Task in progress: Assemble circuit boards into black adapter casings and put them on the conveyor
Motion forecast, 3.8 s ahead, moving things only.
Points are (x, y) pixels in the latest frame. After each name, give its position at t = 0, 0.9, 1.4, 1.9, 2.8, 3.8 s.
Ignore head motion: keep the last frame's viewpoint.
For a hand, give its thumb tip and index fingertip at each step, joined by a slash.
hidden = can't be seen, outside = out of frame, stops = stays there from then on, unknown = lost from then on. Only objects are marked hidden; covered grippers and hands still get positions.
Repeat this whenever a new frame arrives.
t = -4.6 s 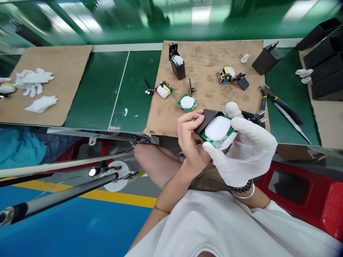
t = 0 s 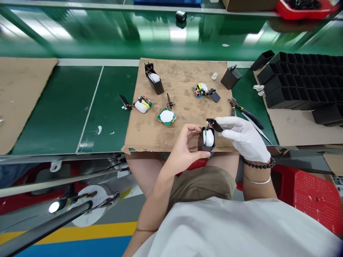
black adapter casing: (208, 141) (201, 128) (212, 121) (207, 127) (208, 125) (226, 112)
left hand: (213, 155)/(199, 134) (204, 134)/(198, 121) (188, 137)/(184, 123) (201, 126)/(207, 115) (196, 123)/(198, 114) (188, 117)/(190, 116)
right hand: (217, 134)/(215, 119) (206, 131)/(203, 122) (209, 129)/(209, 121) (204, 132)/(205, 122) (205, 132)/(204, 123) (218, 119)/(223, 111)

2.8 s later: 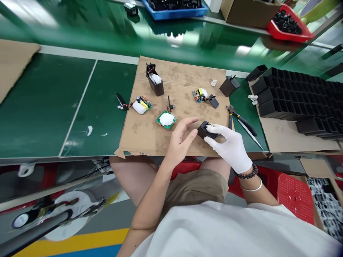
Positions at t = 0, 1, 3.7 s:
black adapter casing: (207, 131) (226, 119) (199, 48)
left hand: (198, 129)/(199, 119) (190, 122)/(191, 121) (179, 147)/(185, 152)
right hand: (205, 137)/(204, 129) (218, 125)/(223, 119) (193, 94)/(195, 91)

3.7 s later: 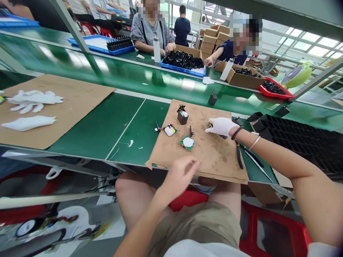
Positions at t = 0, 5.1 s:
green circuit board with white pad and black plug cap: (210, 126) (214, 133)
left hand: (200, 164)/(204, 170) (188, 159)/(193, 157)
right hand: (207, 127)/(208, 124) outside

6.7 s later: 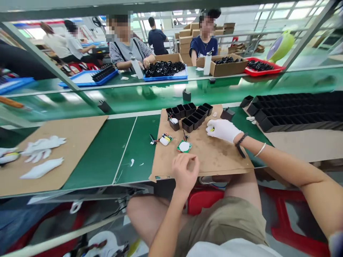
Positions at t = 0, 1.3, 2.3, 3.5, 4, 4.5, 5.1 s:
green circuit board with white pad and black plug cap: (211, 129) (234, 151) (220, 162) (217, 163) stops
black adapter casing: hidden (214, 157) (206, 163) (202, 165) stops
left hand: (194, 157)/(195, 158) (223, 167)/(216, 149) (214, 168)/(215, 142) (215, 171)/(210, 145) (210, 170)/(213, 145) (209, 169)/(209, 146) (209, 170)/(207, 147)
right hand: (209, 133)/(207, 128) (231, 163)/(236, 145) (221, 167)/(218, 164) (217, 172)/(212, 162) (216, 174)/(212, 162) (213, 172)/(205, 163) (217, 168)/(206, 172)

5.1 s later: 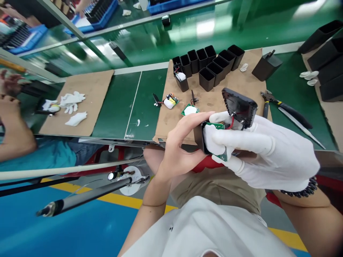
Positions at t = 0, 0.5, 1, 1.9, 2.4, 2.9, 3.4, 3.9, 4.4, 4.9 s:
green circuit board with white pad and black plug cap: (215, 140) (224, 138) (217, 137) (218, 127) (215, 127) hidden hidden hidden hidden hidden
black adapter casing: (200, 137) (209, 135) (217, 138) (214, 128) (210, 129) (214, 127) (214, 121) (211, 125) (216, 126) (213, 126)
left hand: (210, 144)/(211, 115) (217, 143)/(222, 115) (228, 160)/(222, 122) (203, 129)/(217, 118) (202, 130)/(215, 119) (207, 131)/(214, 116) (220, 126)/(214, 111) (218, 130)/(208, 114) (214, 134)/(213, 114) (210, 130)/(210, 123)
right hand: (220, 145)/(202, 148) (229, 143)/(214, 148) (235, 141)/(237, 110) (226, 122)/(223, 114) (221, 129)/(217, 118) (217, 125)/(214, 114) (216, 124)/(220, 115) (210, 131)/(208, 120) (216, 133)/(210, 125) (216, 131)/(210, 124)

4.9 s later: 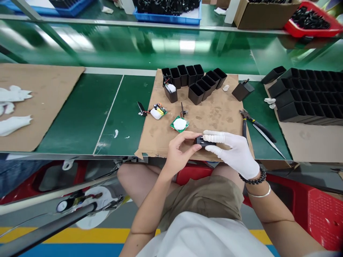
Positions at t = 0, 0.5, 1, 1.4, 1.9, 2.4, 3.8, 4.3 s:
black adapter casing: (204, 141) (202, 141) (214, 132) (213, 133) (215, 136) stops
left hand: (201, 145)/(201, 137) (201, 144)/(198, 142) (184, 133)/(187, 132) (189, 136)/(191, 135) (204, 140)/(209, 129) (207, 138)/(210, 128) (201, 131)/(200, 127) (201, 130)/(202, 127)
right hand: (206, 146)/(201, 139) (206, 145)/(198, 143) (210, 140)/(210, 133) (215, 139)/(215, 131) (212, 141)/(210, 131) (217, 142)/(210, 131) (216, 141)/(213, 134) (214, 141)/(215, 134)

